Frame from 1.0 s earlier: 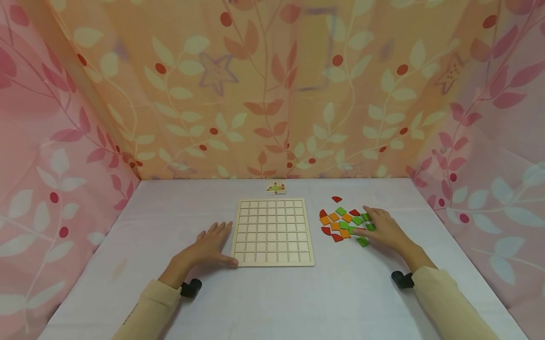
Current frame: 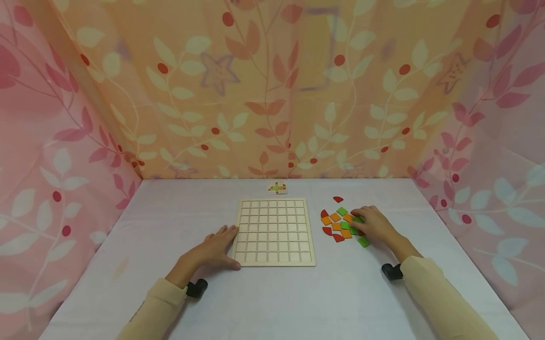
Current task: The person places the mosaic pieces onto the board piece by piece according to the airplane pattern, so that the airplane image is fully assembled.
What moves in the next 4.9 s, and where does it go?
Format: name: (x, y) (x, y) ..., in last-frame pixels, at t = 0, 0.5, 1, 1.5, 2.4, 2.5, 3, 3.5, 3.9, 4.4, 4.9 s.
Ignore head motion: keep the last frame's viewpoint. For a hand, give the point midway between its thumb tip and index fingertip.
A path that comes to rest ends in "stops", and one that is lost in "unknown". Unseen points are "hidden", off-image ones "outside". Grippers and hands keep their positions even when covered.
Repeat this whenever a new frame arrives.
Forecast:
orange square tile: (348, 217) (347, 218) (347, 218) (349, 218) (325, 218) (322, 219) (306, 225) (301, 227) stops
right hand: (351, 220) (347, 219) (347, 221) (348, 221) (324, 219) (320, 221) (305, 227) (300, 230) (300, 230) (301, 229) (309, 218)

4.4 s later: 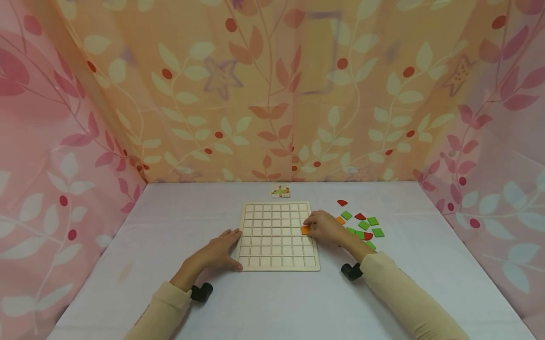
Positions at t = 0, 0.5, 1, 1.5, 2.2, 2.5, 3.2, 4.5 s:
right hand: (304, 232) (312, 222) (330, 208) (339, 202) (341, 204) stops

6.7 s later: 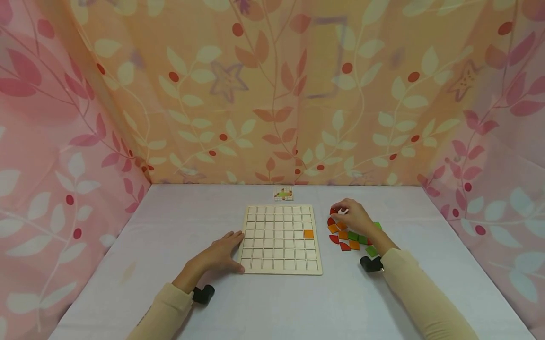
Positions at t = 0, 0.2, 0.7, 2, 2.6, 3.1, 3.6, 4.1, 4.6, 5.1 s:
red quarter-circle tile: (334, 211) (332, 210) (328, 212) (319, 213) (314, 215) (311, 219) (308, 223) stops
right hand: (331, 214) (328, 214) (325, 214) (315, 216) (311, 217) (308, 223) (306, 225) stops

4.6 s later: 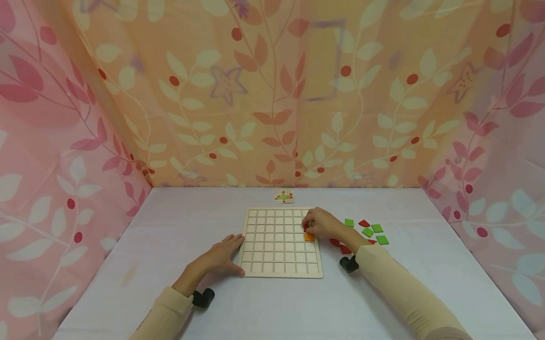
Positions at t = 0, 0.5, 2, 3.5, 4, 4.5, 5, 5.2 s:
right hand: (303, 231) (303, 227) (340, 210) (361, 225) (361, 226) (358, 223) (355, 221) (352, 221)

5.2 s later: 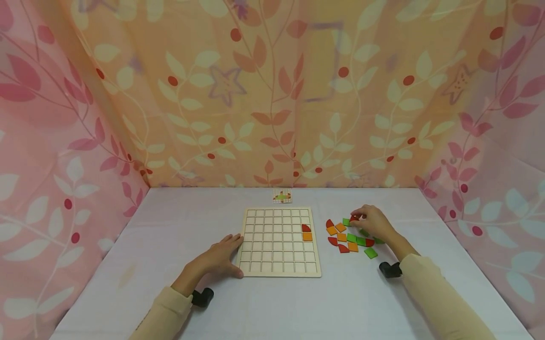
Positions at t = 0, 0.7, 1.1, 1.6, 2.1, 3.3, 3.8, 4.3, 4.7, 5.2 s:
red quarter-circle tile: (355, 217) (349, 219) (342, 223) (332, 226) (322, 233) (309, 242) stops
right hand: (350, 220) (345, 222) (339, 225) (328, 229) (319, 235) (305, 248) (304, 249) (304, 249) (305, 246) (310, 239)

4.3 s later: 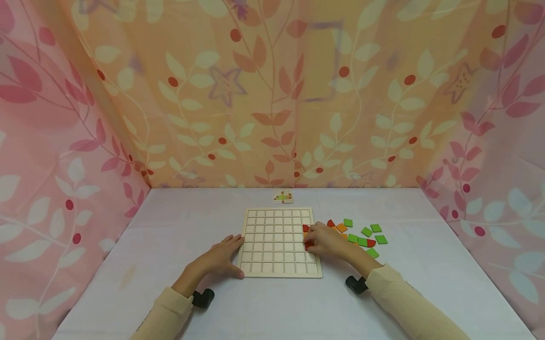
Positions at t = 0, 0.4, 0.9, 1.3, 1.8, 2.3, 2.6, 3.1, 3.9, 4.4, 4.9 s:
orange square tile: (341, 228) (341, 228) (341, 228) (341, 228) (341, 228) (341, 228) (342, 228) (341, 228) (339, 228) (329, 228) (313, 230)
right hand: (304, 250) (306, 247) (311, 239) (319, 233) (330, 231) (337, 230) (339, 230) (338, 231) (337, 230) (325, 230) (309, 232)

